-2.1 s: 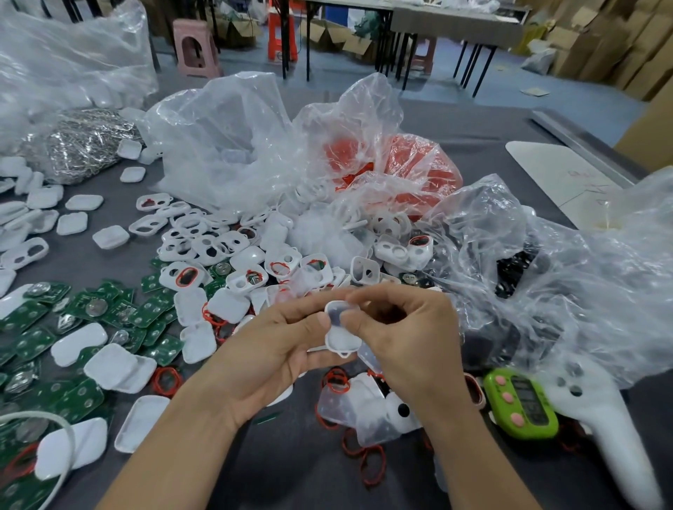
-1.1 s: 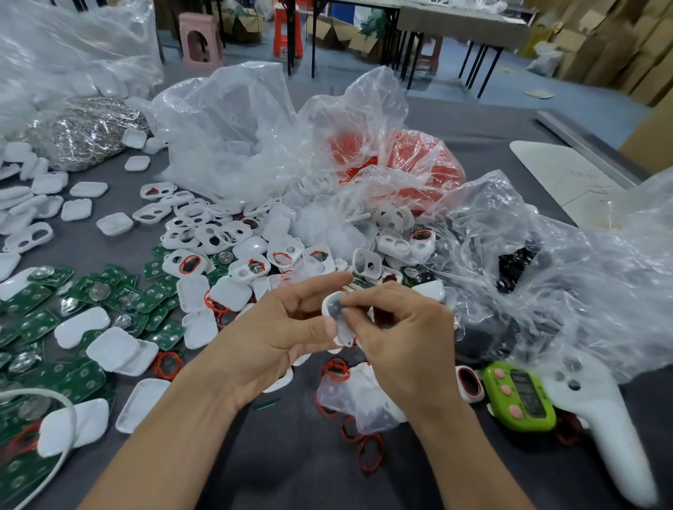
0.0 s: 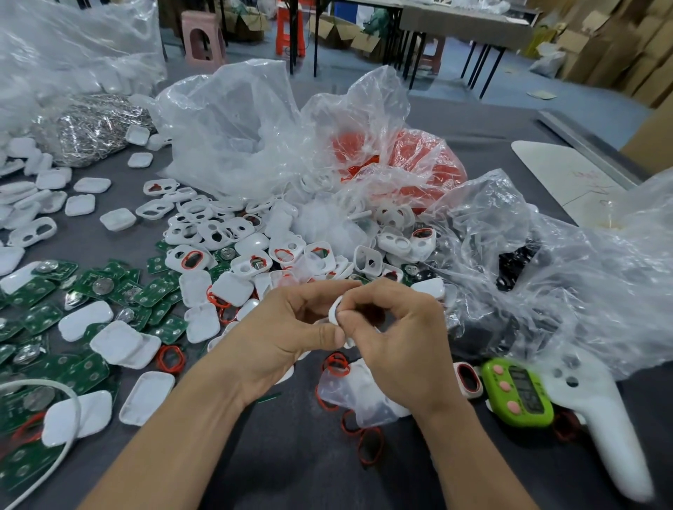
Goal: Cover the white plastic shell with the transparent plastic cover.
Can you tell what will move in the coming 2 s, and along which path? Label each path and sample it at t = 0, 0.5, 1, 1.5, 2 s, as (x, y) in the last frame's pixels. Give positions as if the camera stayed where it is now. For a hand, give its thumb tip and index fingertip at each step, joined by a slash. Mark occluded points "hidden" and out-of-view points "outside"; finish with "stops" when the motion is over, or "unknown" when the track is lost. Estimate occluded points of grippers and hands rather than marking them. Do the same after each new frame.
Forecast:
white plastic shell with loop: (336, 314) (331, 300) (337, 300) (342, 300) (343, 298)
left hand: (353, 340)/(363, 289) (346, 328)/(352, 275) (351, 329)/(350, 276) (341, 318)/(352, 269) (338, 302)/(348, 273)
right hand: (345, 312)/(339, 312) (372, 292)/(375, 289) (357, 292)/(364, 299) (359, 295)/(361, 300) (354, 292)/(351, 304)

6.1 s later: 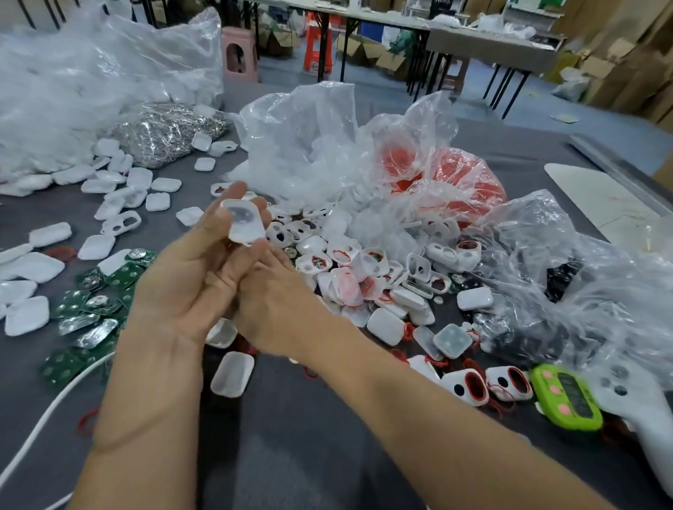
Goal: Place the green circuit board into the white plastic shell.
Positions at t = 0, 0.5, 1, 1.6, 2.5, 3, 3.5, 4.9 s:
white plastic shell with loop: hidden (278, 247) (367, 281) (392, 296) (403, 319) (398, 319) (394, 317) (361, 295)
transparent plastic cover: hidden (278, 245) (367, 278) (392, 291) hidden hidden hidden hidden
green circuit board: hidden hidden (414, 285) (411, 297) (403, 314) (399, 313) (396, 310) (363, 290)
right hand: (238, 301)/(235, 271) (307, 300)/(294, 289) (416, 276)/(418, 264) (415, 292)/(419, 284) (411, 302)/(406, 292) (399, 299)/(417, 296) (403, 297)/(418, 304) (407, 300)/(407, 298)

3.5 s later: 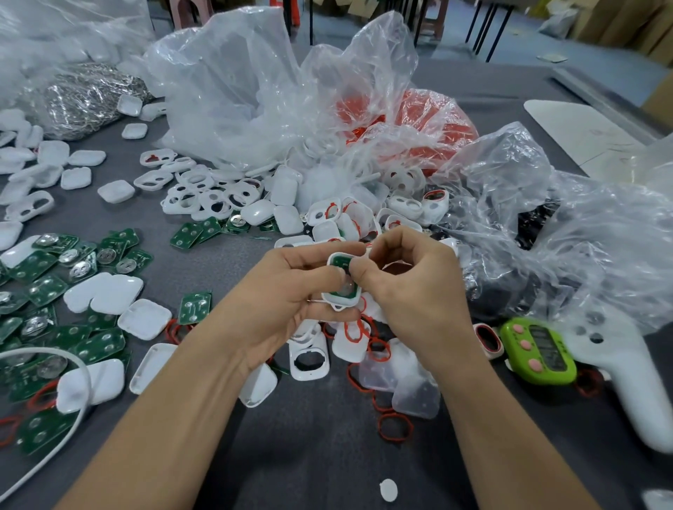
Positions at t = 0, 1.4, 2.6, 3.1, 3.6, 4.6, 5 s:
white plastic shell with loop: (342, 283) (307, 262) (327, 275) (337, 283) (341, 276) (340, 268) (343, 271)
green circuit board: (343, 276) (309, 256) (326, 266) hidden hidden hidden hidden
left hand: (347, 285)/(367, 255) (311, 263)/(327, 238) (325, 267)/(348, 249) (339, 270)/(360, 253) (340, 260)/(360, 247) (344, 265)/(355, 240) (343, 260)/(351, 241)
right hand: (350, 259)/(368, 265) (356, 262)/(352, 260) (361, 262)/(358, 245) (353, 262)/(353, 251) (353, 250)/(345, 246) (347, 275)/(341, 279) (350, 268)/(351, 253)

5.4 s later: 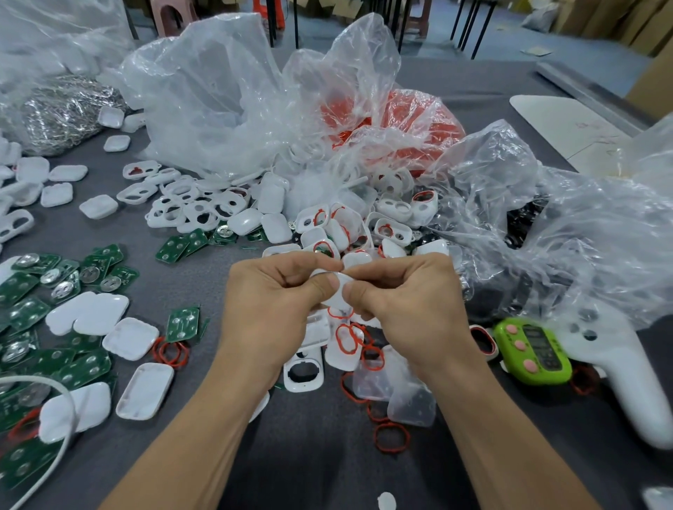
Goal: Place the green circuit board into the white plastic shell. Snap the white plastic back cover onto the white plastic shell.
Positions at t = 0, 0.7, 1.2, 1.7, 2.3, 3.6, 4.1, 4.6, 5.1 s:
white plastic shell with loop: (334, 290) (339, 277) (339, 282) (348, 277) (351, 280) (343, 323) (336, 454) stops
white plastic back cover: (335, 287) (339, 274) (342, 275) hidden hidden hidden hidden hidden hidden
left hand: (331, 280)/(337, 265) (332, 277)/(326, 283) (348, 274)/(331, 293) (346, 280)/(342, 276) (346, 275)/(341, 256) (269, 257)/(289, 243) (315, 370)/(347, 301) (338, 295)/(341, 245) (278, 274)/(290, 228)
right hand: (339, 285)/(337, 270) (351, 275)/(342, 254) (351, 273)/(343, 272) (346, 276)/(336, 249) (356, 274)/(346, 266) (349, 332)/(339, 296) (382, 422)/(361, 370) (370, 291)/(346, 262) (348, 255)/(325, 237)

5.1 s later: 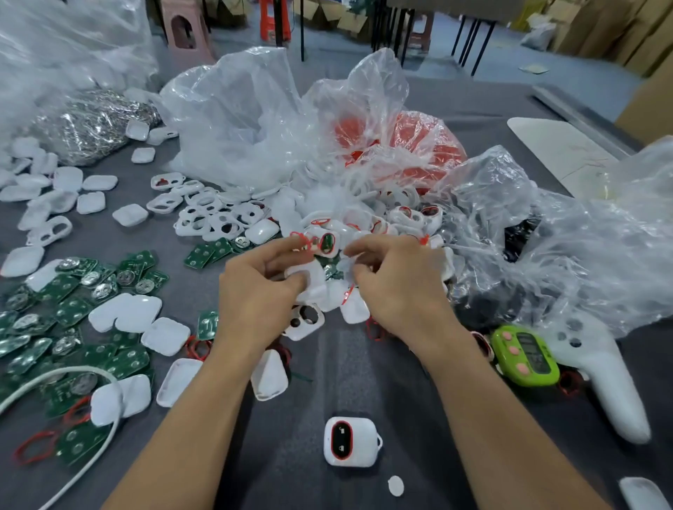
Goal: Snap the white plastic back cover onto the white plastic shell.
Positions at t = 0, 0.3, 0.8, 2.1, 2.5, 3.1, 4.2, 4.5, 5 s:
white plastic shell with two holes: (304, 321) (304, 321) (306, 325) (349, 300) (352, 299) (348, 301) (350, 297) (345, 299) (356, 309)
red oval ring: hidden hidden hidden (373, 278) (373, 280) (362, 298) (352, 286) (345, 290) (358, 300)
white rounded plastic lid: (307, 279) (318, 278) (349, 262) hidden hidden hidden hidden hidden hidden
left hand: (298, 282)/(311, 241) (312, 271)/(305, 234) (316, 271)/(295, 284) (343, 301)/(358, 279) (345, 302)/(348, 277) (362, 311)/(349, 245) (349, 293)/(353, 276) (346, 297)/(358, 280) (348, 312)/(363, 288)
right hand: (362, 267)/(342, 250) (329, 274)/(320, 262) (353, 260)/(350, 245) (375, 272)/(384, 273) (375, 274)/(375, 275) (360, 293)/(355, 290) (355, 290)/(349, 271) (356, 295)/(342, 282) (358, 318)/(344, 289)

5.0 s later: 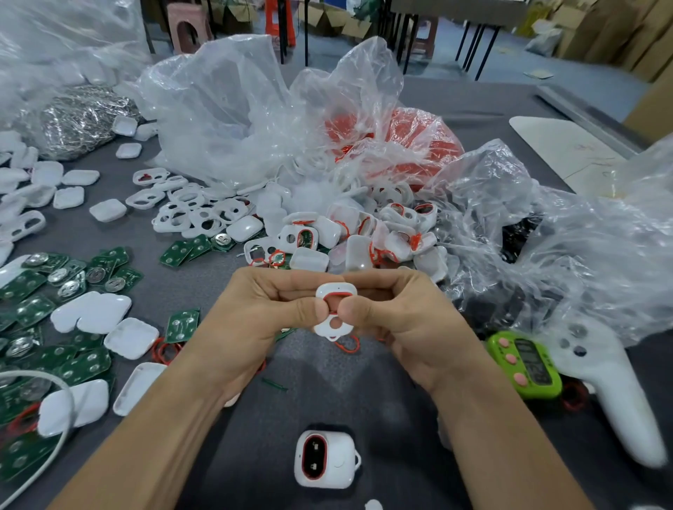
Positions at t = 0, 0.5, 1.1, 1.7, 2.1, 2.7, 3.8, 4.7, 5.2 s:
white plastic shell with two holes: (335, 310) (328, 299) (295, 261) (253, 247) (272, 253) (316, 277) (324, 294) (322, 278) (327, 284)
red oval ring: (336, 301) (327, 290) (290, 254) (248, 240) (267, 244) (314, 272) (324, 288) (316, 271) (324, 273)
small white round button: hidden hidden (286, 325) (286, 325) (299, 311) (321, 287) hidden (331, 284) (330, 297)
left hand: (325, 313)/(344, 287) (318, 290)/(334, 273) (277, 246)/(309, 249) (236, 229)/(267, 227) (254, 236)/(284, 231) (313, 295)/(323, 252) (333, 322)/(340, 274) (314, 286)/(335, 251) (319, 280)/(341, 253)
right hand: (335, 320)/(324, 288) (328, 296)/(323, 279) (381, 290)/(374, 288) (340, 303)/(332, 295) (290, 324)/(279, 326) (320, 280)/(323, 275) (331, 290)/(330, 283) (336, 280)/(333, 274) (333, 285)/(328, 282)

